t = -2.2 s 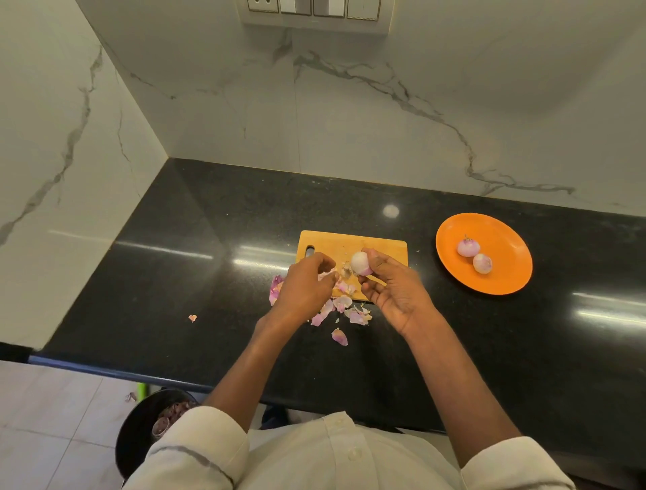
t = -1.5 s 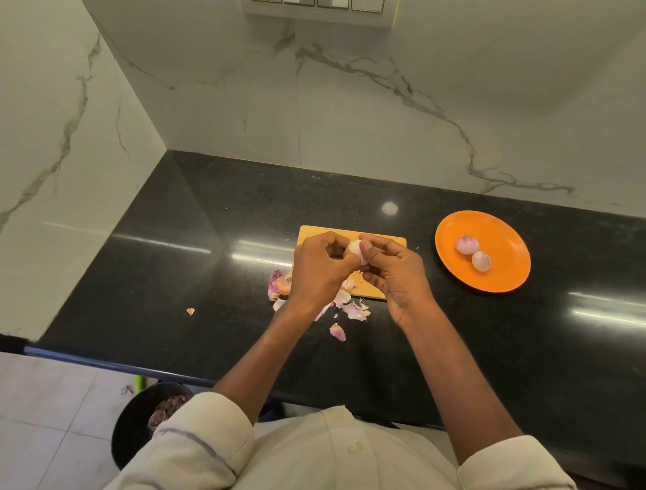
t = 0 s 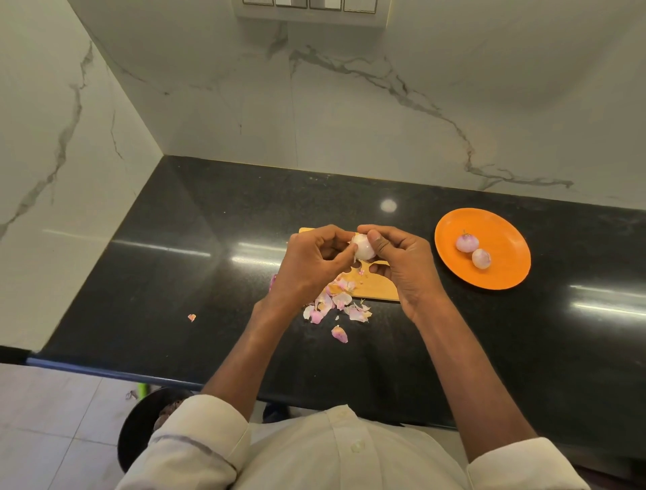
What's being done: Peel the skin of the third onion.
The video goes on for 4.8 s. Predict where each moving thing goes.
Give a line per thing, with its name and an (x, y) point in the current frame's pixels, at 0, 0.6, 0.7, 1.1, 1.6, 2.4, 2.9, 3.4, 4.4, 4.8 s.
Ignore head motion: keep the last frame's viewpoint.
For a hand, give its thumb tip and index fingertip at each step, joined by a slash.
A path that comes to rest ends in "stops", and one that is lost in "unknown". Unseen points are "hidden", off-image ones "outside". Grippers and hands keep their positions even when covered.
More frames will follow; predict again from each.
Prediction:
left hand: (354, 250)/(351, 236) (355, 253)/(351, 239) (354, 255)/(349, 242) (354, 248)/(347, 241) (356, 239)/(353, 229) (355, 244)/(348, 234) (340, 241)/(338, 239) (348, 253)/(343, 244) (341, 255)/(343, 252) (332, 269)/(334, 266)
right hand: (371, 234)/(362, 230) (370, 235)/(360, 231) (369, 236)/(360, 232) (366, 237)/(360, 229) (373, 235)/(368, 223) (369, 240)/(365, 224) (364, 242)/(360, 227) (360, 246)/(361, 235) (367, 241)/(359, 244) (370, 249)/(366, 254)

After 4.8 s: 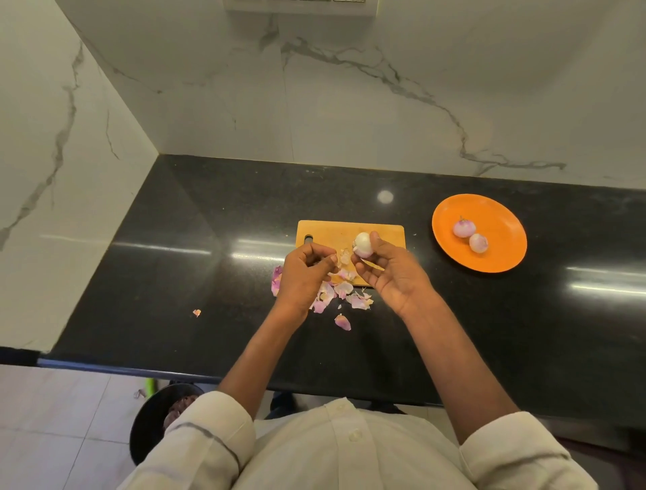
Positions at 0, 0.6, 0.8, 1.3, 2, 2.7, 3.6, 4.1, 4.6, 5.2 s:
small pale pink onion: (363, 245) (364, 256) (368, 248) (364, 250) (360, 246) (358, 248) (358, 245) (351, 236) (352, 229) (343, 241)
left hand: (332, 259)/(334, 256) (336, 254)/(337, 255) (341, 250)/(341, 251) (355, 251)/(353, 243) (351, 250)/(351, 234) (355, 246)/(351, 238) (352, 243)/(356, 236) (340, 237)/(345, 229) (345, 232)/(345, 224) (341, 236)/(333, 235)
right hand: (369, 237)/(365, 242) (364, 249)/(363, 240) (369, 237)/(365, 238) (372, 237)/(354, 238) (370, 238)/(356, 234) (363, 242)/(360, 232) (363, 234)/(356, 235) (359, 224)/(351, 226) (364, 222)/(356, 218) (348, 237)/(344, 231)

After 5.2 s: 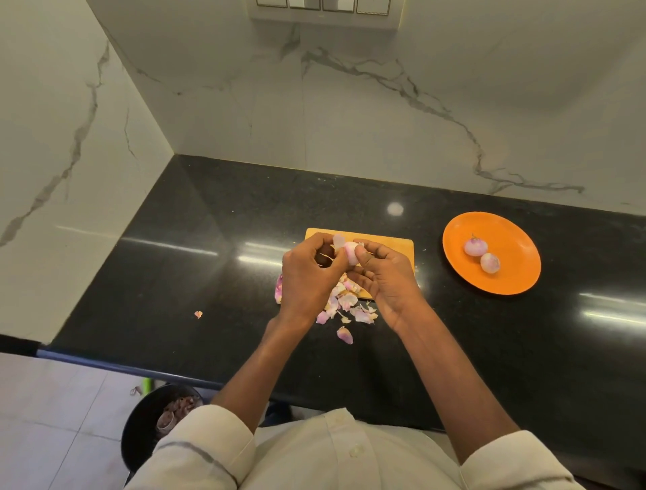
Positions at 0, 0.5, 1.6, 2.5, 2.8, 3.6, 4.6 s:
left hand: (349, 247)/(341, 245) (348, 255)/(346, 248) (353, 249)/(347, 250) (340, 244)/(341, 245) (336, 241)/(343, 242) (342, 251)/(344, 250) (351, 262)/(344, 258)

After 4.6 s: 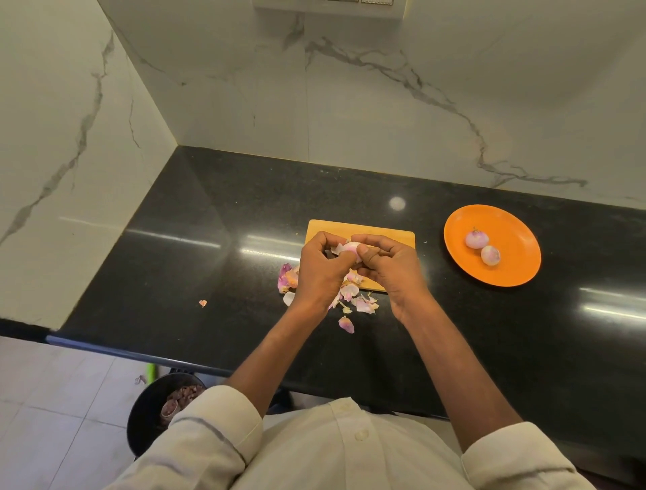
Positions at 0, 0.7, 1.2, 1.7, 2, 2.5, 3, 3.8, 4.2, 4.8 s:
small pale pink onion: (352, 251) (359, 248) (361, 246) (355, 253) (354, 250) (361, 248) (357, 248) (362, 248) (363, 248) (372, 252)
left hand: (353, 252)/(346, 248) (343, 241)/(346, 246) (343, 246)/(347, 242) (354, 253)/(349, 251) (350, 254)/(346, 251) (347, 245)/(348, 245) (361, 249)/(358, 246) (346, 247)/(352, 251) (346, 247)/(347, 250) (346, 268)/(347, 267)
right hand: (360, 246)/(356, 237) (365, 241)/(356, 233) (372, 239)/(364, 237) (359, 249)/(360, 242) (362, 243)/(359, 237) (372, 238)/(362, 234) (367, 238)/(362, 234) (365, 240)/(362, 233) (374, 240)/(361, 236) (373, 241)/(371, 241)

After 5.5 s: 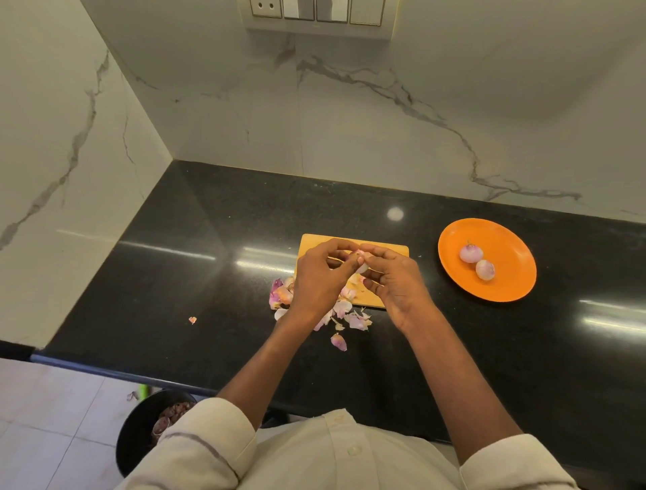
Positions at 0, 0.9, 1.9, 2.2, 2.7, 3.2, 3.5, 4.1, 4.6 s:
small pale pink onion: (361, 262) (362, 249) (360, 252) (363, 256) (358, 252) (363, 248) (360, 248) (359, 251) (366, 250)
left hand: (359, 254)/(356, 247) (350, 246)/(348, 243) (355, 252)/(349, 243) (355, 257)/(354, 254) (358, 247)/(344, 255) (355, 247)/(349, 243) (355, 247)/(349, 245) (352, 250)/(346, 251) (354, 252)/(351, 242)
right hand: (365, 254)/(360, 246) (368, 249)/(369, 238) (369, 252)/(369, 240) (363, 254)/(368, 244) (359, 253)/(364, 242) (367, 247)/(371, 235) (365, 249)/(367, 237) (368, 250)/(366, 240) (376, 247)/(371, 236)

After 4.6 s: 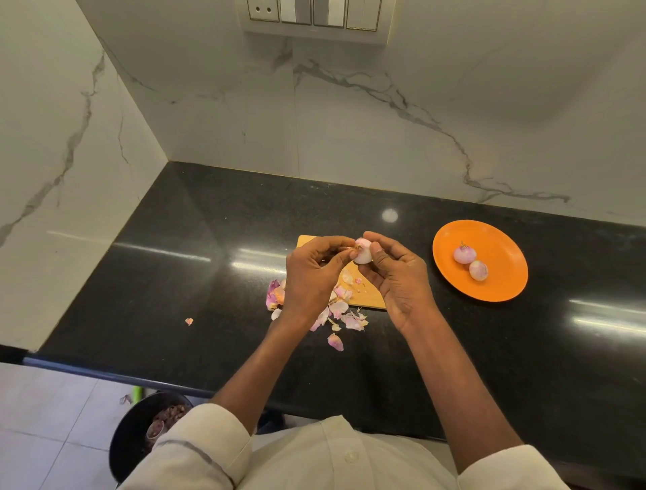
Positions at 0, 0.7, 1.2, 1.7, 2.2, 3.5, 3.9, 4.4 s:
right hand: (372, 248)/(367, 237) (373, 248)/(366, 237) (373, 246)/(365, 236) (372, 246)/(364, 238) (374, 236)/(364, 229) (376, 241)/(366, 236) (373, 240)/(364, 233) (366, 237)/(355, 231)

